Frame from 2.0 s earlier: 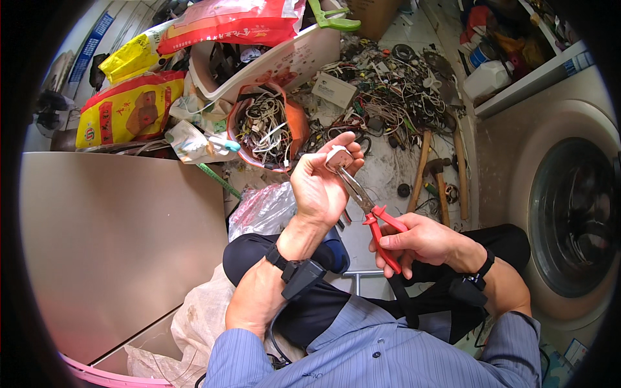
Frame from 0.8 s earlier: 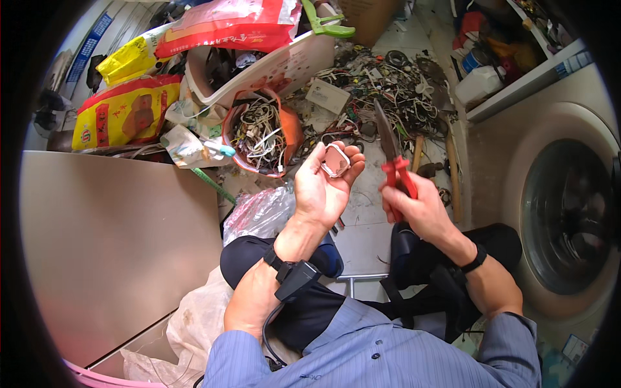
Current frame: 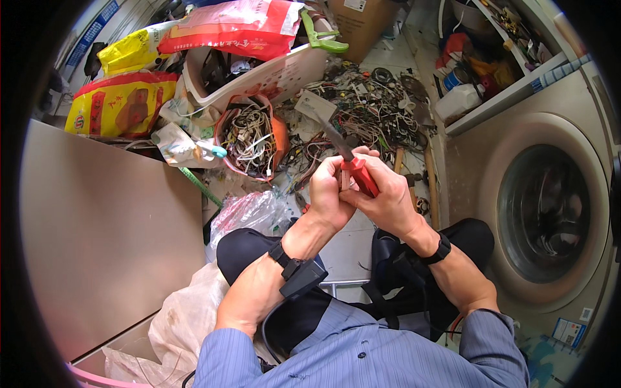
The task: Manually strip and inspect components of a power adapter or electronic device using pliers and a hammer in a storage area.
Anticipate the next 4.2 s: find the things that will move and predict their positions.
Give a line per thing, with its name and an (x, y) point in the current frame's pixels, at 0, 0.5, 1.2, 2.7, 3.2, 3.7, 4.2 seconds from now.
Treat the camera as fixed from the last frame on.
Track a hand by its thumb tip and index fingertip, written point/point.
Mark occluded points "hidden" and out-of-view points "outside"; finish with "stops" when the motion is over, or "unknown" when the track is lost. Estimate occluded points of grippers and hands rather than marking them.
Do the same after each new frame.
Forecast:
red-handled long-nose pliers: (352, 162) (336, 188) (407, 119) hidden hidden (447, 174) (374, 134)
pink-white power adapter casing: (344, 179) (366, 169) (400, 154) hidden (579, 327) (425, 208) (322, 172)
left hand: (343, 153)/(368, 146) (343, 159)/(360, 161) (348, 155)/(382, 161) unknown
right hand: (345, 190)/(352, 157) (350, 195)/(347, 165) (415, 147)/(391, 140) unknown

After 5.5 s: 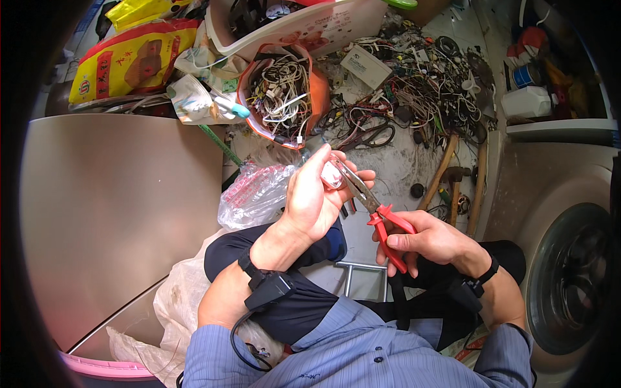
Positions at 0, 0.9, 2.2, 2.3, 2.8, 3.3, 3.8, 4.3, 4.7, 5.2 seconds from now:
red-handled long-nose pliers: (377, 212) (373, 219) (376, 227) (378, 226) (375, 232) (381, 227) (384, 223) (373, 222) (373, 219) (381, 209)
pink-white power adapter casing: (332, 176) (321, 165) (329, 163) (331, 164) (344, 176) (348, 176) (353, 177) (327, 162) stops
left hand: (321, 144)/(344, 154) (311, 135)/(327, 143) (304, 125)/(343, 146) (304, 126)/(347, 146) (318, 132)/(361, 166) (323, 133)/(366, 172) (376, 170)/(373, 180) (304, 126)/(334, 143) (302, 128)/(337, 144) (301, 125)/(338, 149)
right hand: (387, 234)/(378, 237) (376, 235)/(367, 239) (382, 246)/(374, 239) (385, 246)/(376, 241) (388, 253)/(386, 261) (393, 250)/(392, 259) (390, 232)/(397, 256) (374, 233)/(380, 253) (376, 233)/(373, 238) (385, 224)/(387, 227)

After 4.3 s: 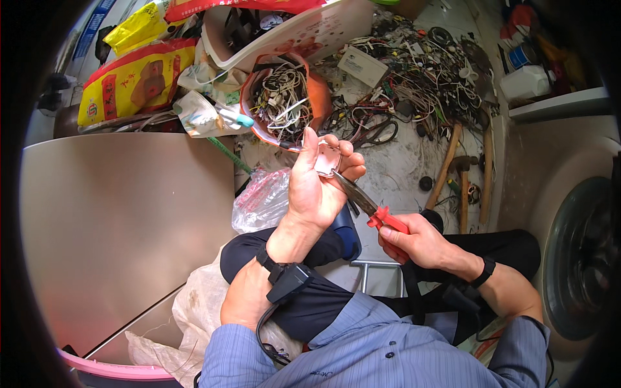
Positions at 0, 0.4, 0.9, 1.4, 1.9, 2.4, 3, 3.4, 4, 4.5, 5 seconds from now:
red-handled long-nose pliers: (378, 215) (379, 212) (386, 202) (387, 207) (380, 203) (379, 205) (382, 205) (400, 189) (384, 216) (404, 217) (396, 222)
pink-white power adapter casing: (327, 160) (328, 161) (327, 159) (320, 155) (332, 154) (334, 156) (342, 160) (321, 159) (324, 155) (333, 161) (324, 162)
left hand: (302, 128)/(331, 141) (300, 130)/(334, 142) (298, 127)/(335, 146) (293, 125)/(329, 140) (302, 130)/(341, 138) (304, 130)/(341, 138) (314, 130)/(352, 149) (290, 127)/(324, 141) (304, 131)/(330, 137) (316, 137)/(341, 142) (309, 135)/(335, 144)
right hand: (380, 226)/(387, 245) (382, 226)/(380, 231) (390, 216)/(394, 220) (397, 220)/(398, 222) (393, 218)/(394, 207) (393, 218)/(395, 208) (395, 219)/(401, 212) (410, 202)/(419, 201) (397, 231)/(402, 227) (420, 235)/(414, 227) (417, 238)/(414, 231)

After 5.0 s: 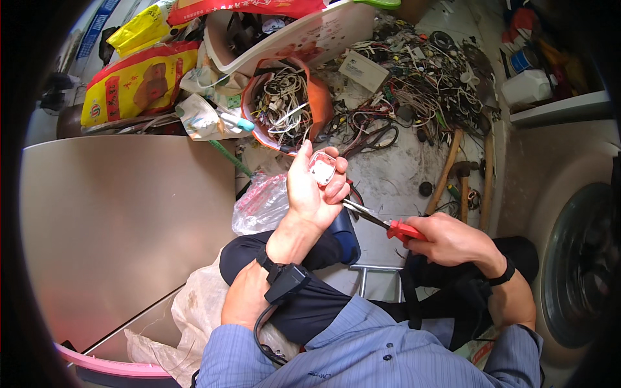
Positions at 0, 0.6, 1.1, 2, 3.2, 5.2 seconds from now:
red-handled long-nose pliers: (393, 228) (410, 199) (383, 214) (385, 214) (406, 198) (397, 200)
pink-white power adapter casing: (322, 168) (333, 168) (338, 178) (340, 180) (351, 181) (350, 167)
left hand: (307, 140)/(333, 150) (323, 141)/(346, 150) (319, 147)/(346, 161) (325, 150)/(346, 165) (350, 150)/(353, 168) (363, 159)/(353, 157)
right hand: (413, 244)/(410, 236) (421, 219)/(421, 218) (392, 232)/(387, 242) (393, 234)/(389, 242) (424, 210)/(422, 201) (409, 213)/(419, 211)

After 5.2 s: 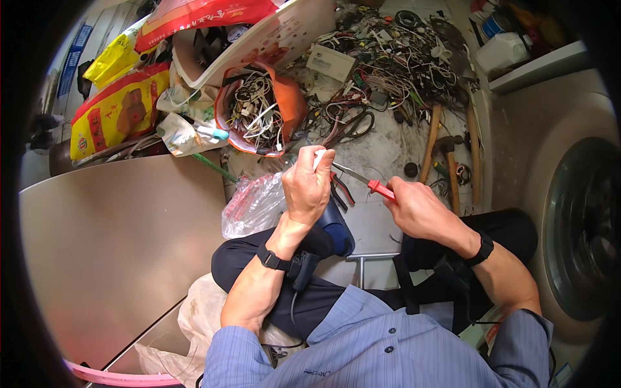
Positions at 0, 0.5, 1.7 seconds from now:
red-handled long-nose pliers: (374, 185) (365, 184) (360, 233)
pink-white power adapter casing: (319, 159) (305, 151) (322, 195)
left hand: (330, 148)/(322, 148) (322, 138)/(328, 140) (345, 186)/(346, 188)
right hand: (388, 197)/(399, 193) (378, 196)/(387, 196) (371, 250)/(376, 250)

